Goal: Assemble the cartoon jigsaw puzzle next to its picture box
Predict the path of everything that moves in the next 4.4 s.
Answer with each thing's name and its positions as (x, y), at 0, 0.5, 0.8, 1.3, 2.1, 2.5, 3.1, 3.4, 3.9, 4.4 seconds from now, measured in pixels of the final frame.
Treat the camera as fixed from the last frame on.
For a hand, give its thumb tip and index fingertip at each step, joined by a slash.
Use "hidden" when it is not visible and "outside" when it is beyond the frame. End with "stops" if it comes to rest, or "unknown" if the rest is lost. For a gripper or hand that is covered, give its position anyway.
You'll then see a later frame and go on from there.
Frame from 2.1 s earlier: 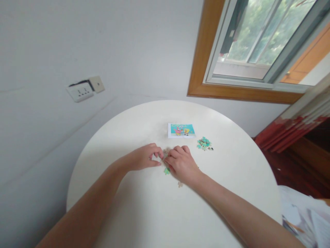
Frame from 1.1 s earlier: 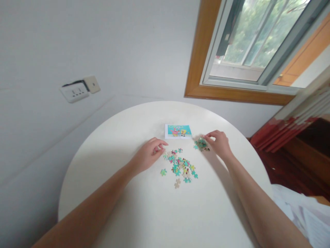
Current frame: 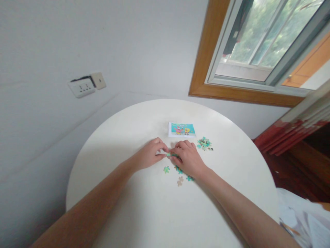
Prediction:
light green puzzle piece: (167, 169) (167, 169) (167, 169) (167, 169) (167, 169) (167, 169) (166, 169) (168, 169) (174, 160) (185, 146)
teal puzzle piece: hidden hidden hidden hidden hidden (175, 158) (168, 158) stops
green patterned puzzle piece: (169, 155) (169, 155) (168, 157) (167, 156) (211, 143) (209, 141) hidden hidden hidden hidden
left hand: (165, 154)/(168, 153) (161, 152)/(165, 146) (164, 150)/(168, 147) (164, 151)/(168, 147) (166, 151)/(169, 148) (172, 158)/(179, 154) (165, 160)/(169, 157) stops
right hand: (171, 158)/(170, 153) (169, 159)/(170, 155) (168, 161)/(168, 158) (172, 157)/(166, 157) (213, 143)/(213, 144) (212, 142)/(210, 143) (169, 172)/(168, 167) (172, 172)/(170, 167) (176, 160)/(175, 159) (188, 147)/(187, 145)

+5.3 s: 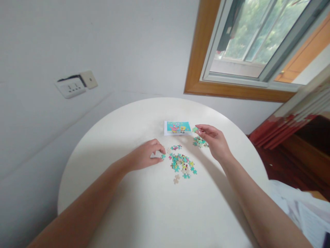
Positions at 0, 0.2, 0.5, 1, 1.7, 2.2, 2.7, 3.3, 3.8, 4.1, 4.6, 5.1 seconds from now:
light green puzzle piece: (195, 130) (198, 129) (205, 133) hidden hidden hidden hidden hidden hidden hidden hidden hidden
yellow-green puzzle piece: hidden hidden hidden hidden hidden (175, 160) (180, 155) (207, 143) hidden hidden hidden hidden
left hand: (161, 159)/(164, 155) (161, 159)/(164, 155) (161, 159)/(164, 155) (161, 158)/(164, 155) (160, 158)/(164, 154) (169, 163)/(174, 160) (169, 160)/(172, 160) (169, 159)/(172, 159) (169, 157)/(172, 157) (171, 164)/(174, 157) (171, 166)/(173, 162) (168, 164)/(171, 161)
right hand: (198, 132)/(195, 128) (201, 130)/(198, 126) (207, 133)/(204, 131) (211, 137)/(210, 139) (186, 163)/(179, 158) (181, 164)/(176, 165) (183, 153)/(182, 155) (209, 141)/(211, 147) (206, 147)/(200, 148) (192, 162)/(186, 159) (190, 162)/(184, 160) (187, 159)/(184, 162)

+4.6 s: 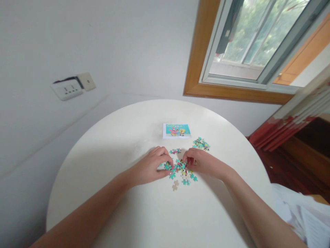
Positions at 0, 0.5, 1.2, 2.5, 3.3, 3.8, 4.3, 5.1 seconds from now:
multicolored puzzle piece: hidden hidden hidden hidden (171, 169) (171, 168) (204, 146) hidden
left hand: (170, 172)/(172, 168) (167, 169)/(170, 167) (166, 166)/(168, 162) (162, 171)/(166, 168) (162, 159)/(165, 158) (162, 159)/(165, 158) (163, 159)/(166, 159) (160, 157)/(168, 153)
right hand: (189, 167)/(183, 165) (186, 164)/(184, 166) (184, 162)/(184, 165) (181, 172)/(177, 171) (177, 171)/(170, 171) (176, 172)/(172, 172) (205, 145)/(207, 148) (182, 159)/(172, 154)

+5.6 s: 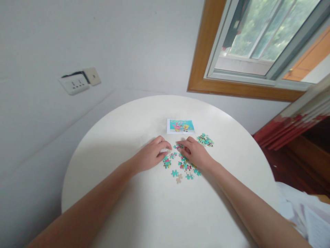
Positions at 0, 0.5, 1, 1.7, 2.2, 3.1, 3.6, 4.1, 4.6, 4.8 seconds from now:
right hand: (181, 149)/(177, 144) (184, 154)/(181, 149) (189, 148)/(183, 145) (187, 151)/(181, 151) (195, 155)/(188, 154) (190, 158)/(184, 156) (187, 163)/(182, 161) (190, 166)/(183, 166) (184, 161)/(184, 162) (180, 159)/(177, 160)

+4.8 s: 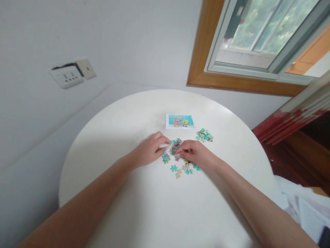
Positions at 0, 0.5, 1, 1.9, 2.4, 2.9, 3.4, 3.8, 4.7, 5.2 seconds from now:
left hand: (164, 147)/(171, 145) (166, 147)/(171, 145) (166, 147)/(171, 145) (166, 147)/(171, 145) (166, 147)/(171, 145) (164, 147)/(169, 144) (162, 151)/(164, 148) (161, 162)/(169, 154) (159, 147)/(162, 146) (153, 140)/(160, 138)
right hand: (179, 154)/(175, 155) (190, 168)/(186, 169) (194, 152)/(191, 154) (200, 155)/(195, 157) (205, 159)/(199, 161) (198, 155)/(194, 158) (187, 173)/(178, 174) (188, 170)/(185, 173) (186, 150)/(178, 147) (177, 153)/(173, 148)

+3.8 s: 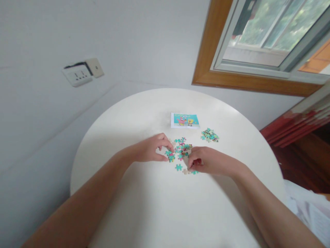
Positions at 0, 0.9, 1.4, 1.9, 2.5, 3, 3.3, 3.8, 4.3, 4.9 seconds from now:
left hand: (167, 160)/(174, 153) (164, 145)/(167, 144) (159, 138)/(166, 137) (159, 138)/(167, 137) (164, 142)/(168, 138) (165, 142)/(169, 138) (169, 145)/(175, 143) (170, 148)/(178, 146) (170, 147)/(176, 145) (171, 151)/(180, 154)
right hand: (193, 169)/(190, 172) (191, 149)/(183, 146) (182, 152)/(178, 147) (186, 144)/(183, 148) (191, 139)/(191, 144) (198, 139)/(194, 139) (186, 145)/(183, 142) (189, 143)/(185, 141) (194, 145)/(189, 143) (202, 144)/(194, 145)

